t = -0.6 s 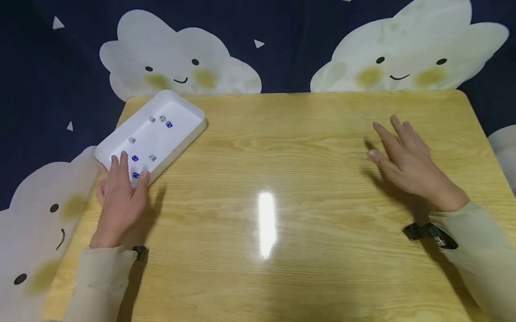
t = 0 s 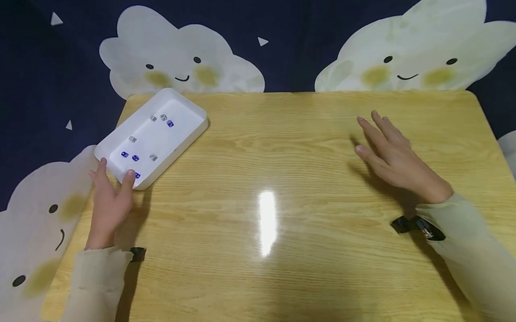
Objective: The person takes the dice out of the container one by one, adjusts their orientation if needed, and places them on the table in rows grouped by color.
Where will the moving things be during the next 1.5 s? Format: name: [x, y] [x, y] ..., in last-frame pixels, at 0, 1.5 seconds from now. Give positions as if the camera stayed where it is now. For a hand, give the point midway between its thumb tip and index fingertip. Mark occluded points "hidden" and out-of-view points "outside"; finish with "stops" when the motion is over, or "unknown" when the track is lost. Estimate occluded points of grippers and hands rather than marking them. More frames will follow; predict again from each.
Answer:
right hand: [362, 133] [302, 103]

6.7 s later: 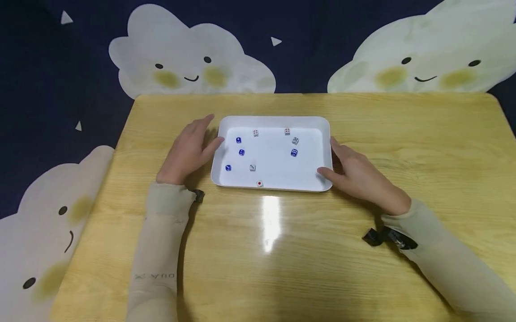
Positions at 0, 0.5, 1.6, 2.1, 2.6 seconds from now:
left hand: [220, 127] [227, 132] [222, 141] stops
right hand: [326, 153] [329, 154] [327, 154] [330, 153] [341, 136]

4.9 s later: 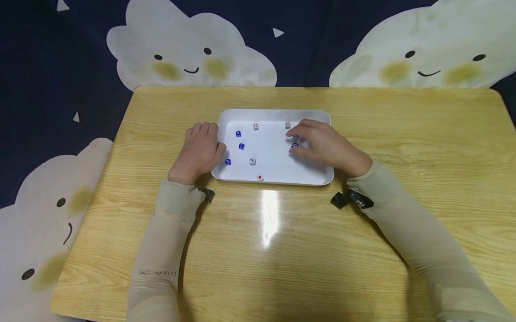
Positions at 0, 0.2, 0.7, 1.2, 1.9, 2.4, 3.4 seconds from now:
blue die: [294, 146] [294, 146] [294, 146] [295, 147] [298, 145] [306, 136] [328, 120]
right hand: [292, 145] [292, 148] [292, 150] [292, 150] [296, 149] [304, 140] [328, 124]

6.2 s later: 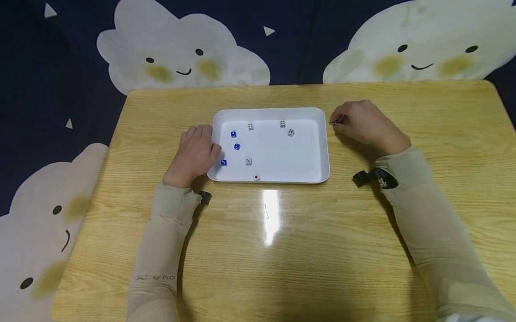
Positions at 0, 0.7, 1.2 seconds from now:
right hand: [336, 123] [330, 118] [298, 114]

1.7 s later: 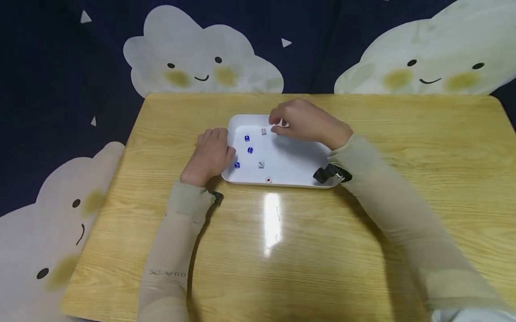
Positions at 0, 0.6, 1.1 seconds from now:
right hand: [274, 128] [250, 135] [246, 134]

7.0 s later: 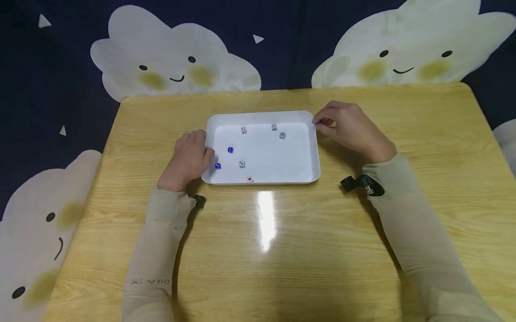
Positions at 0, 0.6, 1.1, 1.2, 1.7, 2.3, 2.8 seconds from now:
blue die: [319, 123] [329, 120] hidden hidden hidden [332, 125] [332, 124]
right hand: [319, 124] [329, 122] [332, 121] stops

